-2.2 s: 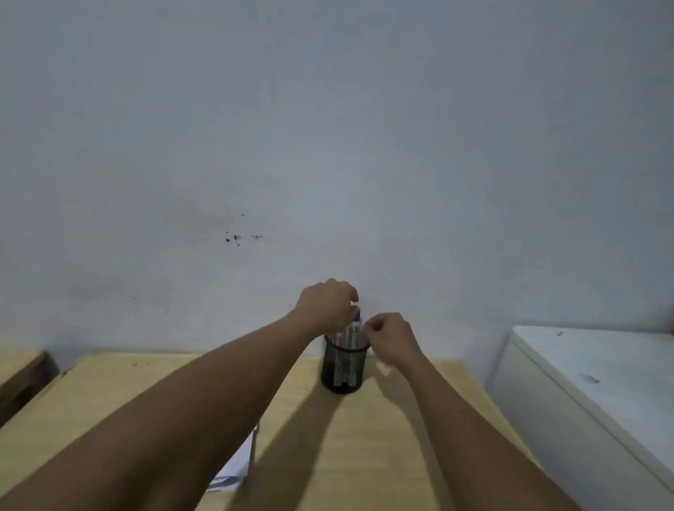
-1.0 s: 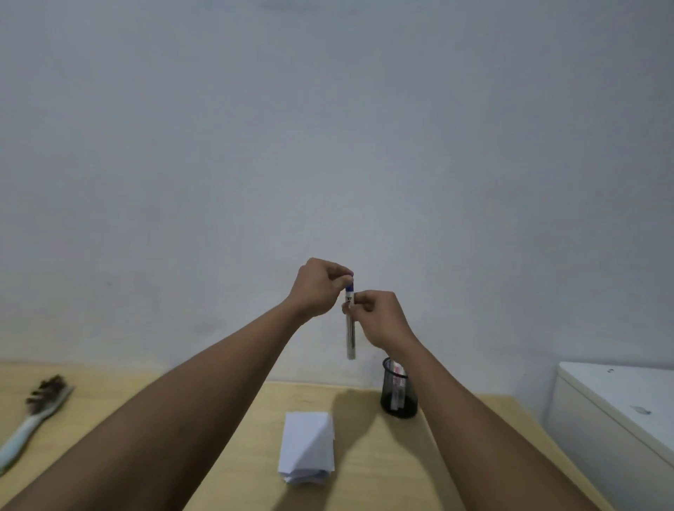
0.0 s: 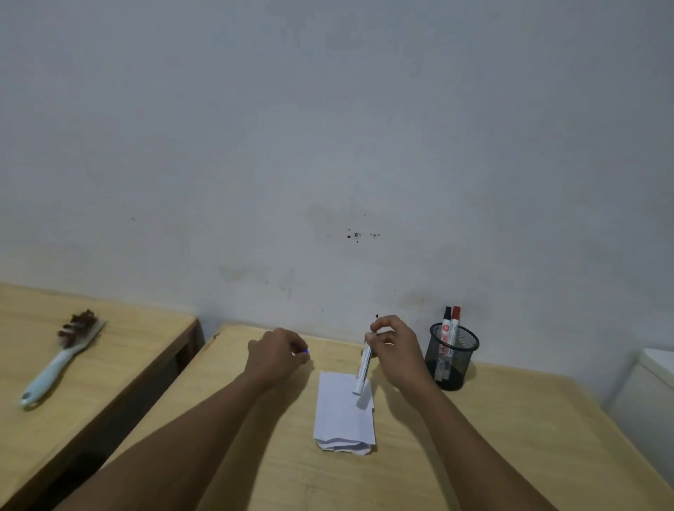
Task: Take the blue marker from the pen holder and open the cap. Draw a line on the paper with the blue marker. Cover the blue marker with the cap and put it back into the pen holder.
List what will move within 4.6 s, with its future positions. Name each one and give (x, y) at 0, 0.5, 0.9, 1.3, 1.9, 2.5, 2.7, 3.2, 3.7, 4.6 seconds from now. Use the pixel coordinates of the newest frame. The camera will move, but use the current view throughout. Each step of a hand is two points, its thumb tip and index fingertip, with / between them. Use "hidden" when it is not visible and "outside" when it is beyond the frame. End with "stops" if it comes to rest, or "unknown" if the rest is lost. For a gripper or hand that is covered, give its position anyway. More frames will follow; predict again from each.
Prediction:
blue marker: (365, 360) (382, 332) (353, 341) (355, 346) (352, 348) (381, 331) (398, 333) (480, 298) (489, 307) (457, 345)
blue marker cap: (304, 351) (301, 363) (301, 363) (301, 363) (301, 363) (301, 363) (304, 351) (424, 306) (492, 282) (460, 316)
left hand: (308, 352)/(307, 352) (304, 364)/(296, 341) (330, 420)/(331, 383) (323, 435)/(327, 390) (323, 435)/(325, 390) (313, 364)/(303, 353) (315, 352)/(312, 358) (428, 311)/(429, 303) (509, 287)/(498, 269) (465, 313)/(461, 309)
right hand: (369, 333)/(371, 330) (353, 337)/(352, 339) (329, 352)/(330, 358) (327, 358)/(328, 365) (325, 363)/(327, 371) (351, 338)/(351, 342) (367, 336)/(366, 343) (445, 294)/(441, 311) (491, 297)/(490, 290) (477, 321)/(471, 300)

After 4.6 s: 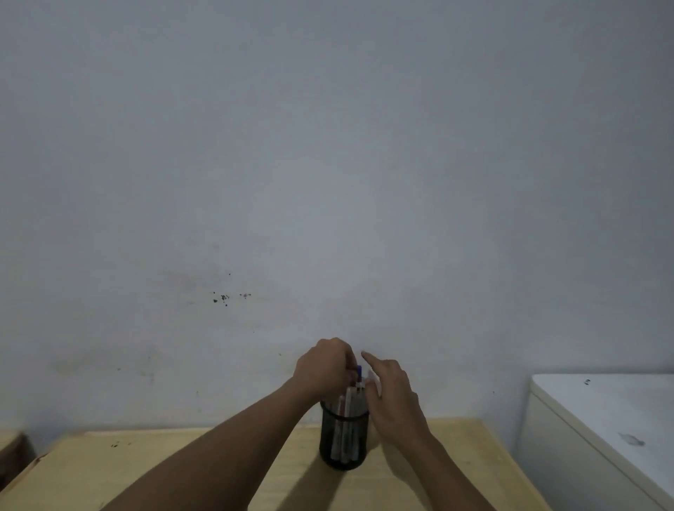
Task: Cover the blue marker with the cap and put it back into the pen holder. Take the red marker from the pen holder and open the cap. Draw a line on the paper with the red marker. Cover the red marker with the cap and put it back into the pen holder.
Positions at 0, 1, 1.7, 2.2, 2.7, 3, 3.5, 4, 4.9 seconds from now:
red marker: (348, 410) (244, 363) (241, 432) (216, 430) (225, 441) (225, 443) (225, 444) (259, 422) (335, 364)
red marker cap: hidden (188, 354) hidden hidden (131, 489) (131, 489) (131, 489) (170, 464) (277, 392)
left hand: (355, 367)/(353, 362) (183, 338)/(189, 349) (126, 479)/(132, 449) outside/(182, 499) outside/(181, 510) outside outside (137, 484)/(140, 463) (278, 397)/(285, 379)
right hand: (367, 375)/(361, 350) (197, 363)/(202, 350) (202, 444)/(208, 431) (185, 441)/(186, 460) (194, 452)/(194, 469) (193, 455)/(193, 472) (193, 456)/(194, 474) (230, 418)/(227, 437) (299, 352)/(291, 387)

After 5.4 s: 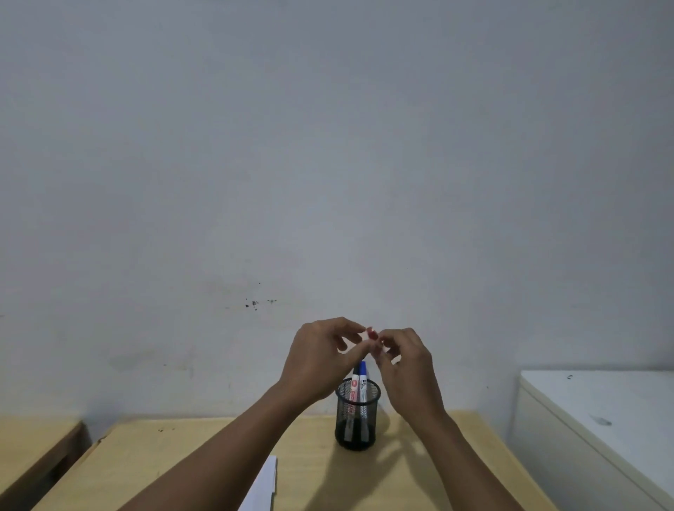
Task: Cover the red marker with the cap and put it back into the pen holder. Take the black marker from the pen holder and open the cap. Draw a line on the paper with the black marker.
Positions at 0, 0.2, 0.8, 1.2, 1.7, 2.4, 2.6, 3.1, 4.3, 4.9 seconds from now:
red marker: (376, 348) (378, 358) (372, 383) (364, 399) stops
red marker cap: (373, 335) (386, 326) (373, 355) (366, 368) stops
black marker: (353, 400) (353, 400) (357, 398) (350, 380) (321, 328) (259, 363) (265, 379) (282, 410) (267, 424) (268, 425)
black marker cap: (356, 369) (356, 369) (359, 367) (351, 353) (283, 315) (212, 355) hidden hidden (186, 464) (186, 464)
left hand: (372, 339)/(365, 329) (361, 348)/(352, 339) (359, 376)/(364, 356) (352, 356)/(353, 343) (281, 307)/(284, 306) (212, 343)/(217, 353) (192, 374)/(187, 371) (187, 453)/(187, 435) outside/(228, 475) outside/(227, 477)
right hand: (371, 345)/(373, 339) (377, 345)/(380, 335) (367, 370)/(371, 344) (368, 372)/(369, 350) (330, 334)/(333, 330) (226, 367)/(229, 352) (233, 381)/(239, 371) (251, 424)/(259, 409) (238, 433)/(238, 446) (238, 436)/(239, 449)

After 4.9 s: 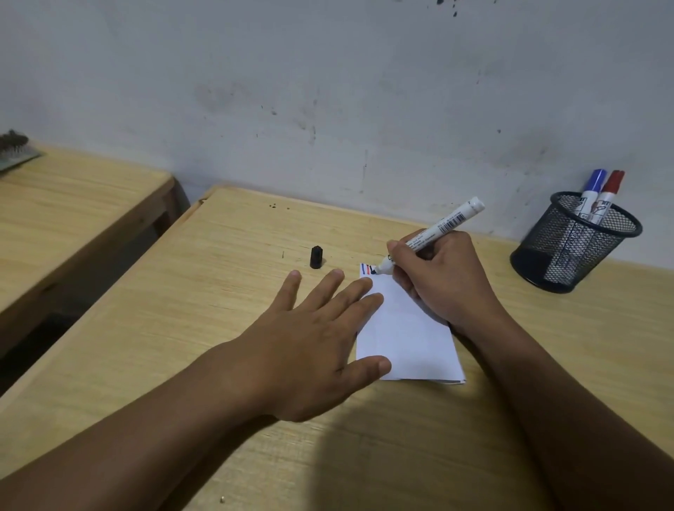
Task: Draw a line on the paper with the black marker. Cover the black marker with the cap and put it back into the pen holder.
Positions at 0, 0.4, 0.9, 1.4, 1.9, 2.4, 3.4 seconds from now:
black marker: (432, 234) (446, 232) (519, 240) outside hidden outside (598, 224)
black marker cap: (316, 257) (316, 257) (315, 258) (625, 68) hidden outside (616, 178)
left hand: (385, 355)/(381, 288) (383, 356)/(380, 289) (324, 250)/(321, 247) (615, 86)/(630, 65) unknown
right hand: (389, 239)/(388, 256) (406, 233)/(398, 250) (474, 222)/(466, 236) outside unknown

